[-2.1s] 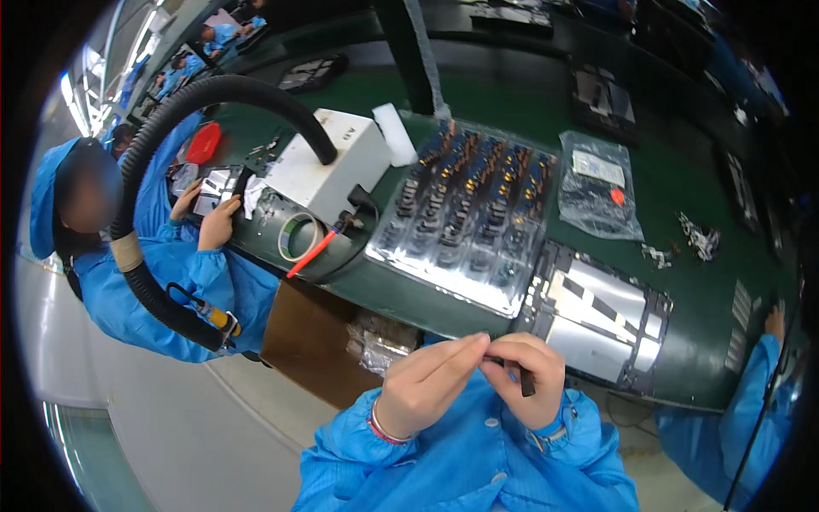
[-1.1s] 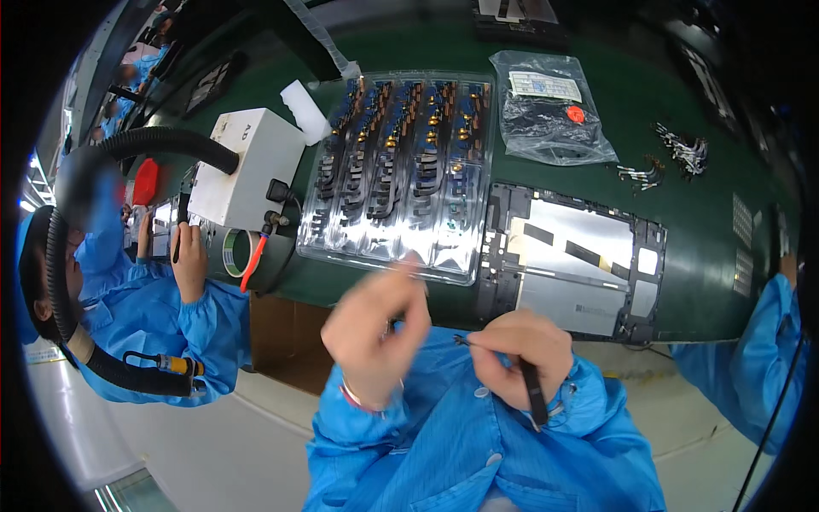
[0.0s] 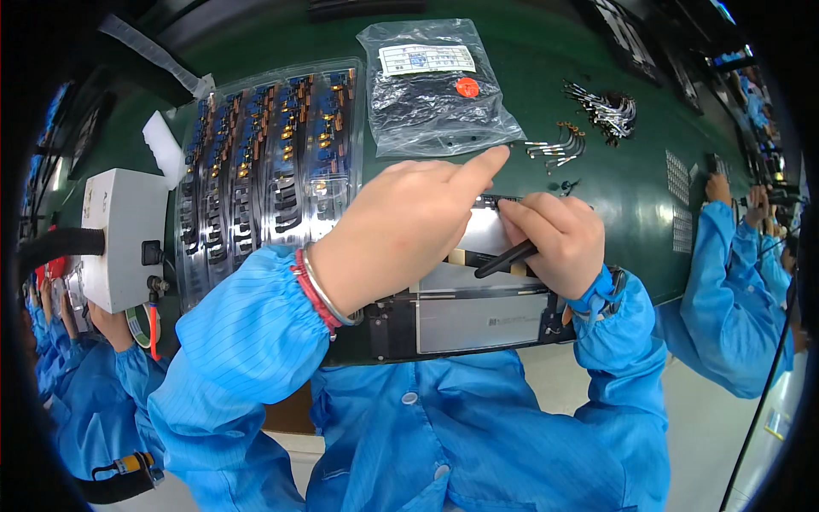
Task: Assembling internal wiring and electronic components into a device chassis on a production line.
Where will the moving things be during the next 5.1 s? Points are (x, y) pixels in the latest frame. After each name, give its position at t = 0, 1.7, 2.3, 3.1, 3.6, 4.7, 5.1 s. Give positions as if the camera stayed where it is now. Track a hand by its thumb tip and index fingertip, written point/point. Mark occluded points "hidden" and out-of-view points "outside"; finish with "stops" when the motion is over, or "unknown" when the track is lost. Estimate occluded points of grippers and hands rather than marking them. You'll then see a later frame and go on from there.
black tweezers: (507, 259) (620, 249) (595, 252) (578, 231) (498, 254) hidden hidden
tablet chassis: (471, 282) (471, 282) (471, 282) (471, 282) (474, 280) (439, 407) (404, 389)
black flex cable with small blue circuit board: (490, 201) (558, 219) (571, 218) (528, 218) stops
left hand: (449, 209)/(492, 149) (450, 262)/(486, 219) (472, 248)/(473, 237) (494, 394)/(508, 371) (460, 371)/(484, 349) (399, 429)/(449, 403) (386, 427)/(428, 397)
right hand: (515, 230)/(505, 205) (588, 234)/(591, 214) (581, 232)/(589, 211) (586, 219)/(561, 176) (522, 236)/(495, 204) (417, 247)/(398, 55) (359, 354)/(307, 277)

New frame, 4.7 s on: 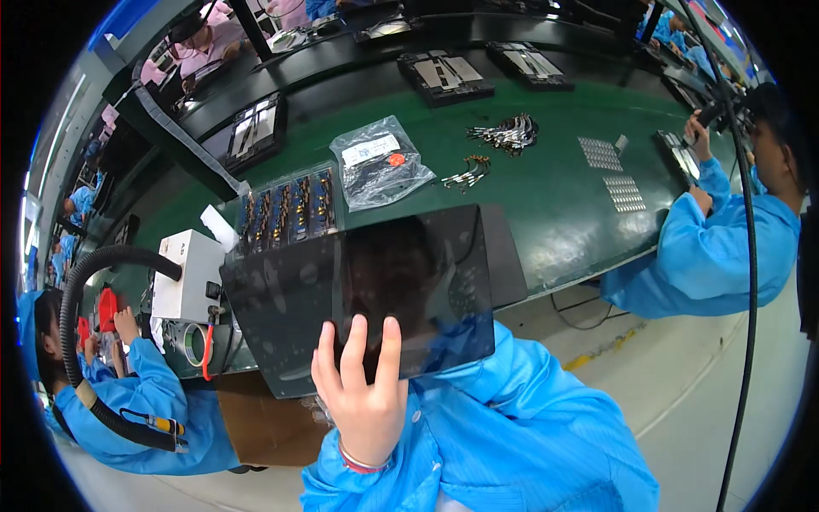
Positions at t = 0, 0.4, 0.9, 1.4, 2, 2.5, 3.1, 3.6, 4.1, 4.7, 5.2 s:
black tweezers: hidden hidden (334, 227) (436, 267) (509, 276) (574, 285) (476, 171) (475, 220) (481, 228) (498, 96) (479, 112)
tablet chassis: (365, 297) (355, 305) (349, 267) (428, 279) (436, 276) (436, 274) (323, 154) (286, 115) (278, 123) (272, 115) (272, 115)
left hand: (375, 375)/(391, 324) (369, 380)/(383, 330) (408, 306)/(411, 291) (450, 350)/(464, 333) (381, 364)/(363, 340) (365, 360)/(346, 337) (300, 198)/(311, 187) (264, 138)/(271, 136) (274, 149)/(264, 140) (467, 267)/(473, 215) (490, 279)/(504, 259)
right hand: (327, 200)/(308, 150) (321, 263)/(297, 217) (396, 206)/(356, 164) (461, 256)/(437, 225) (534, 285)/(531, 263) (546, 286)/(544, 257) (444, 171)/(445, 148) (441, 215)/(437, 199) (444, 225)/(439, 213) (497, 102)/(496, 95) (485, 115)/(489, 111)

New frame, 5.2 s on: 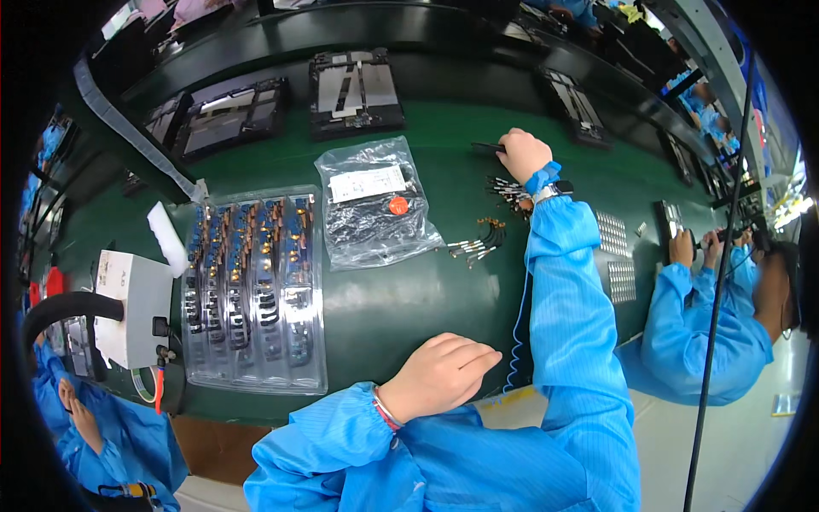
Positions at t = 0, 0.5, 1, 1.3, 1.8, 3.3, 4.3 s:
black tweezers: (490, 147) (534, 247) (531, 267) (537, 239) (499, 223) (508, 222) (587, 182)
left hand: (475, 371)/(496, 356) (450, 392)/(469, 372) (469, 280)/(467, 257) (492, 259)/(490, 229) (493, 260)/(481, 227) (483, 260)/(480, 226) (458, 341)/(470, 315)
right hand: (496, 153)/(502, 149) (511, 266)/(517, 264) (514, 270)/(514, 260) (513, 238)/(511, 231) (488, 225)/(484, 213) (498, 217)/(493, 202) (560, 177)/(561, 168)

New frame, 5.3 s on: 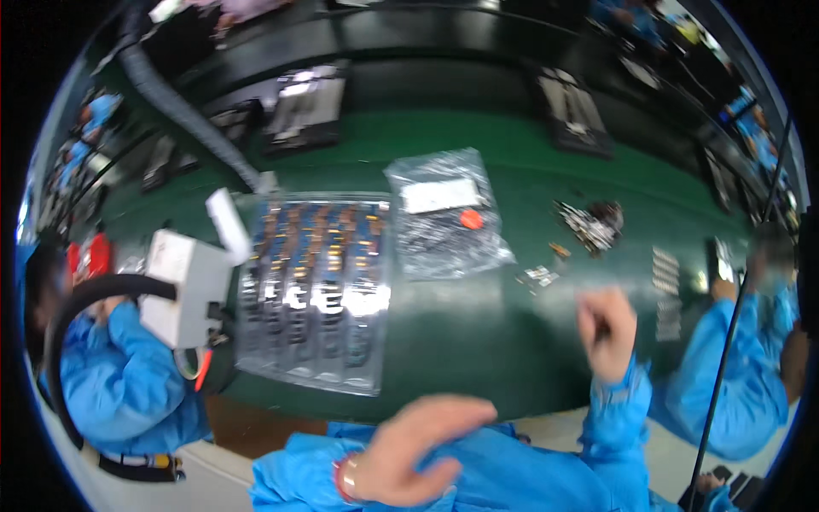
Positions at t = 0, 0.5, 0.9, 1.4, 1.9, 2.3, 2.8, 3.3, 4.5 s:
black tweezers: (600, 328) (514, 364) (562, 366) (619, 365) (628, 385) (636, 402) (515, 252) (514, 255) (223, 424)
tablet chassis: (307, 105) (333, 91) (324, 85) (477, 362) (481, 366) (473, 364) stops
left hand: (452, 433)/(472, 383) (329, 114)/(336, 116) (296, 103)/(307, 101) (385, 395)/(370, 337) (416, 424)/(395, 394) (428, 444)/(407, 395) (478, 305)/(451, 266) (477, 304)/(451, 272) (216, 446)/(209, 431)
right hand: (584, 303)/(579, 291) (500, 336)/(492, 327) (534, 314)/(522, 310) (597, 364)/(580, 332) (543, 410)/(572, 364) (587, 383)/(591, 359) (484, 259)/(482, 241) (487, 258)/(487, 242) (204, 438)/(204, 436)

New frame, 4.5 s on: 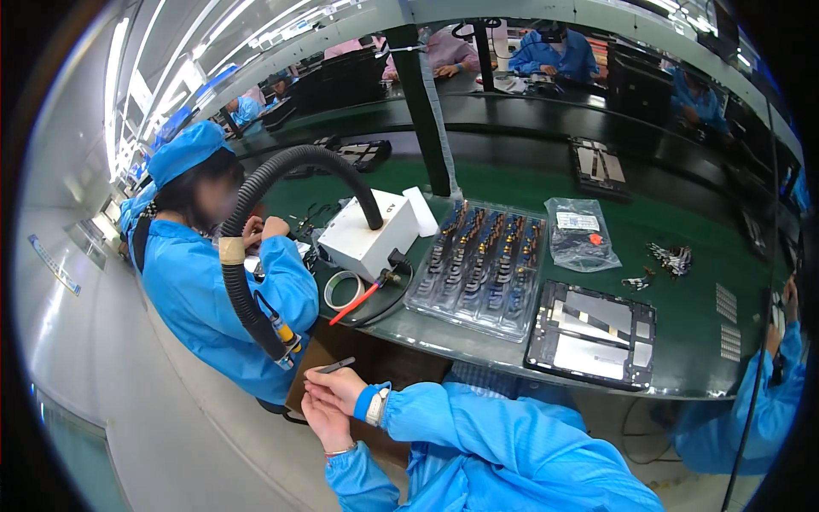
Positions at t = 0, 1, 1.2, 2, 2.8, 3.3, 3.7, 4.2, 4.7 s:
black tweezers: (335, 366) (635, 299) (637, 302) (639, 307) (653, 305) (618, 396) (580, 400) (581, 401) (583, 320)
black flex cable with small blue circuit board: hidden hidden hidden hidden hidden hidden hidden (497, 232) (554, 313)
left hand: (304, 390)/(307, 373) (589, 313)/(595, 291) (589, 316)/(595, 291) (590, 324)/(594, 284) (590, 327)/(595, 286) (495, 240)/(498, 231) (501, 233)/(502, 228) (497, 230)/(497, 223) (545, 368)/(550, 351)
right hand: (307, 369)/(305, 370) (614, 303)/(614, 294) (616, 305)/(615, 296) (617, 308)/(616, 298) (628, 308)/(628, 300) (616, 372)/(619, 355) (578, 378)/(582, 356) (569, 375)/(567, 358) (547, 328)/(534, 329)

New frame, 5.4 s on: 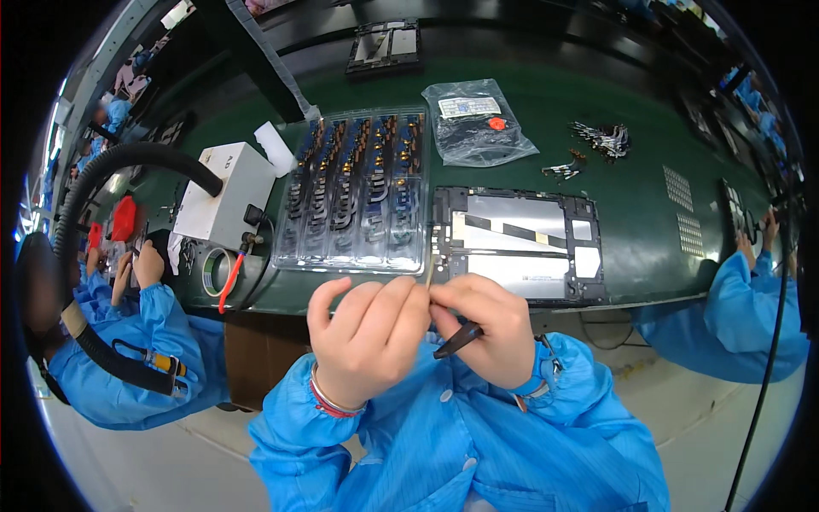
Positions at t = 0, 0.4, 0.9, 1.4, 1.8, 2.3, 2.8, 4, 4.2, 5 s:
black tweezers: (458, 339) (450, 319) (440, 351) (476, 335) (471, 335) (502, 324) (496, 345) (522, 245) (520, 246) (608, 235)
black flex cable with small blue circuit board: (431, 271) (398, 286) (412, 283) (427, 298) (416, 297) (442, 291) (433, 286) (523, 204) (523, 194) (556, 220)
thin adhesive backing strip: hidden hidden (412, 291) (279, 332) hidden hidden hidden hidden hidden hidden
left hand: (404, 304)/(413, 286) (343, 333)/(340, 323) (400, 318)/(402, 303) (267, 344)/(264, 339) (372, 310)/(353, 279) (432, 300)/(436, 282) (420, 285)/(417, 268) (462, 182)/(471, 175) (486, 198)/(517, 169) (487, 227)/(527, 186)
right hand: (433, 312)/(430, 291) (419, 331)/(407, 307) (418, 326)/(414, 305) (441, 331)/(435, 312) (435, 343)/(428, 324) (438, 312)/(437, 284) (436, 304)/(439, 279) (541, 224)/(532, 202) (542, 224)/(532, 202) (601, 230)/(599, 208)

